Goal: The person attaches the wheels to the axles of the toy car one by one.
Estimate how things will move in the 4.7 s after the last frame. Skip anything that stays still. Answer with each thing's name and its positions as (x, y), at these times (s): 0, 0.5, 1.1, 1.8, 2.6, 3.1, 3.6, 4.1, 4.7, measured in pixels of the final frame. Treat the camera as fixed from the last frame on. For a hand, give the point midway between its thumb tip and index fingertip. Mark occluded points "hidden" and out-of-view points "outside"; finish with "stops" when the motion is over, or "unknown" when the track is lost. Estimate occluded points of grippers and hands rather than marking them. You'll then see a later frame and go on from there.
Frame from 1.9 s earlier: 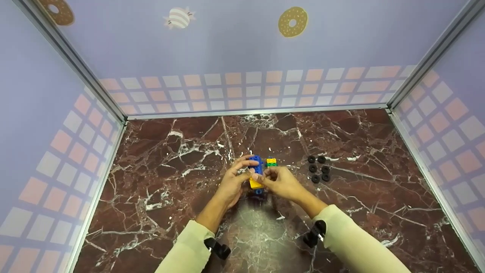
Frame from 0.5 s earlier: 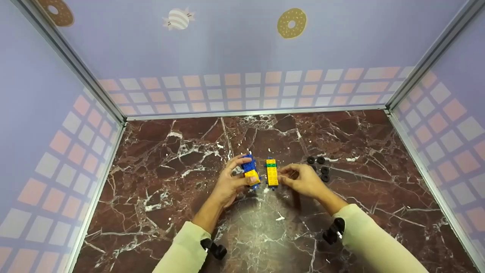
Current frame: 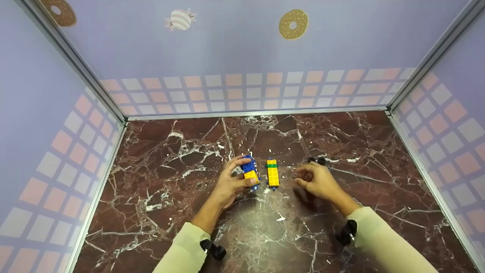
small black toy wheel: (315, 180) (315, 180) (316, 179) (311, 175) (301, 169) (294, 166) (284, 164) (276, 163) (268, 164)
right hand: (294, 174) (306, 175) (311, 178) (307, 172) (297, 166) (291, 163) (280, 160) (272, 161) (264, 163)

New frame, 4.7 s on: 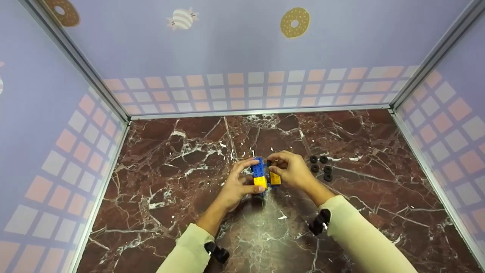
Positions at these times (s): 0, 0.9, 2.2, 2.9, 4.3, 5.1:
small black toy wheel: (269, 162) (268, 163) (268, 162) (267, 160) (259, 160) (260, 161)
right hand: (266, 161) (264, 161) (263, 160) (271, 157) (318, 170) (323, 174)

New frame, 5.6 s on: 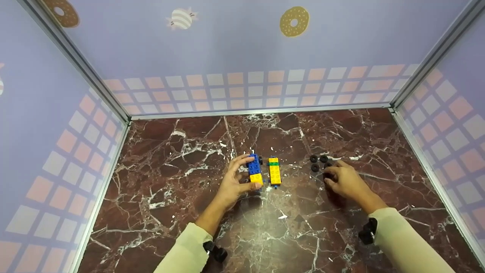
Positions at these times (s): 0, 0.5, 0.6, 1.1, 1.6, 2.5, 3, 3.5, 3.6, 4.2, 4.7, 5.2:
small black toy wheel: (327, 175) (320, 175) (317, 174) (307, 174) (295, 175) (282, 177) (275, 179) stops
right hand: (321, 173) (314, 172) (312, 172) (302, 172) (291, 173) (277, 176) (271, 178) stops

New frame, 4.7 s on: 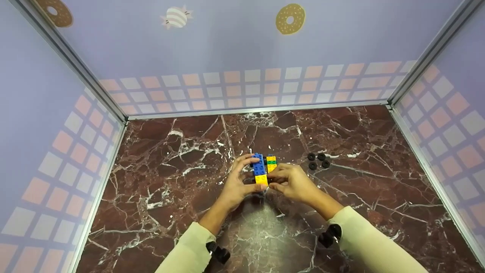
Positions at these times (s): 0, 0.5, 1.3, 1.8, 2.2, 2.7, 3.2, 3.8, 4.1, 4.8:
blue and yellow toy brick car: (260, 171) (260, 170) (261, 169) (261, 169) (261, 170) (261, 171) (261, 172) (252, 168) (249, 167) (241, 169)
small black toy wheel: (265, 161) (265, 160) (266, 160) (266, 160) (266, 161) (266, 163) (265, 162) (256, 160) (254, 160) (248, 162)
small black toy wheel: (270, 180) (270, 179) (270, 179) (271, 178) (271, 179) (270, 180) (270, 181) (259, 179) (257, 178) (249, 179)
left hand: (260, 170) (260, 170) (260, 169) (260, 168) (261, 169) (260, 170) (260, 169) (250, 170) (247, 169) (240, 166)
right hand: (264, 178) (265, 177) (266, 177) (266, 177) (268, 177) (267, 178) (267, 178) (274, 176) (278, 176) (286, 177)

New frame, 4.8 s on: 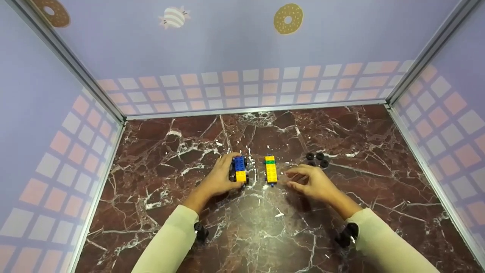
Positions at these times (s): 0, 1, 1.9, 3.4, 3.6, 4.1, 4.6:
left hand: (238, 166) (258, 163) (275, 167) stops
right hand: (285, 177) (291, 174) (300, 172) (305, 166) (306, 167) stops

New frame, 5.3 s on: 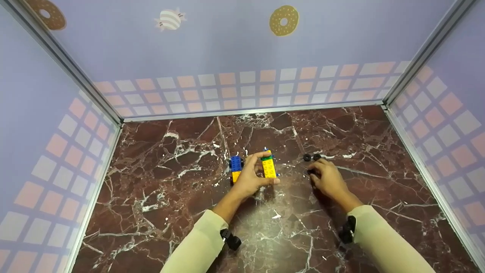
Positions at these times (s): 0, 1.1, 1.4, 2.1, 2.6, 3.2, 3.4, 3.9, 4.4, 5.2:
yellow toy brick car with green stripe: (268, 167) (258, 166) (257, 166) (258, 168) stops
small black toy wheel: (311, 171) (306, 164) (298, 161) (279, 158) (271, 157) stops
left hand: (272, 164) (259, 158) (256, 157) (254, 160) stops
right hand: (308, 169) (303, 162) (295, 160) (275, 155) (267, 155) stops

